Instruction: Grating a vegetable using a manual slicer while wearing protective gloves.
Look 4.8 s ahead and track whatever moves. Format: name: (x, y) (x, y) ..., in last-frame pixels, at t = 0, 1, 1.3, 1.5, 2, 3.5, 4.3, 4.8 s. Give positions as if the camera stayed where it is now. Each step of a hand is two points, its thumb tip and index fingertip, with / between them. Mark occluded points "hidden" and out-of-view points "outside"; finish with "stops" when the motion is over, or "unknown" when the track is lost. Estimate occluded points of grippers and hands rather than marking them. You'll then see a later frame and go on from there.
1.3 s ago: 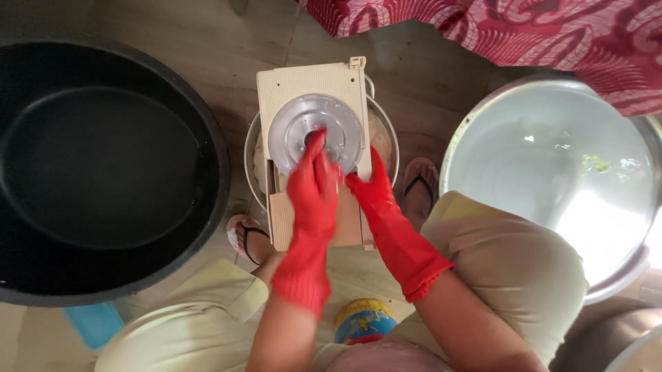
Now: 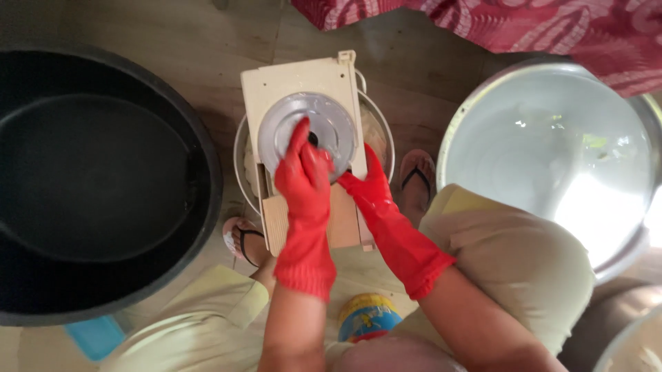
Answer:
small white peeled vegetable piece: hidden hidden hidden hidden hidden (326, 202) (314, 176) (323, 198)
left hand: (307, 151)/(308, 125) (313, 152)/(315, 124) (320, 176)/(325, 149) (319, 152)/(320, 124) (316, 158)/(320, 131) (326, 215)/(314, 185) (317, 189)/(306, 158) (325, 213)/(321, 182)

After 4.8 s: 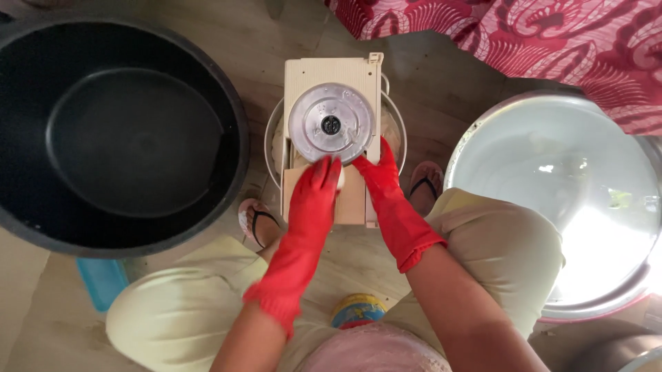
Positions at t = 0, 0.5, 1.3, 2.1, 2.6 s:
small white peeled vegetable piece: (339, 178) (340, 183) (346, 156) (338, 178) (341, 176)
left hand: (339, 192)/(340, 162) (337, 196)/(341, 164) (341, 169)/(343, 137) (334, 189)/(339, 158) (338, 183)/(342, 155)

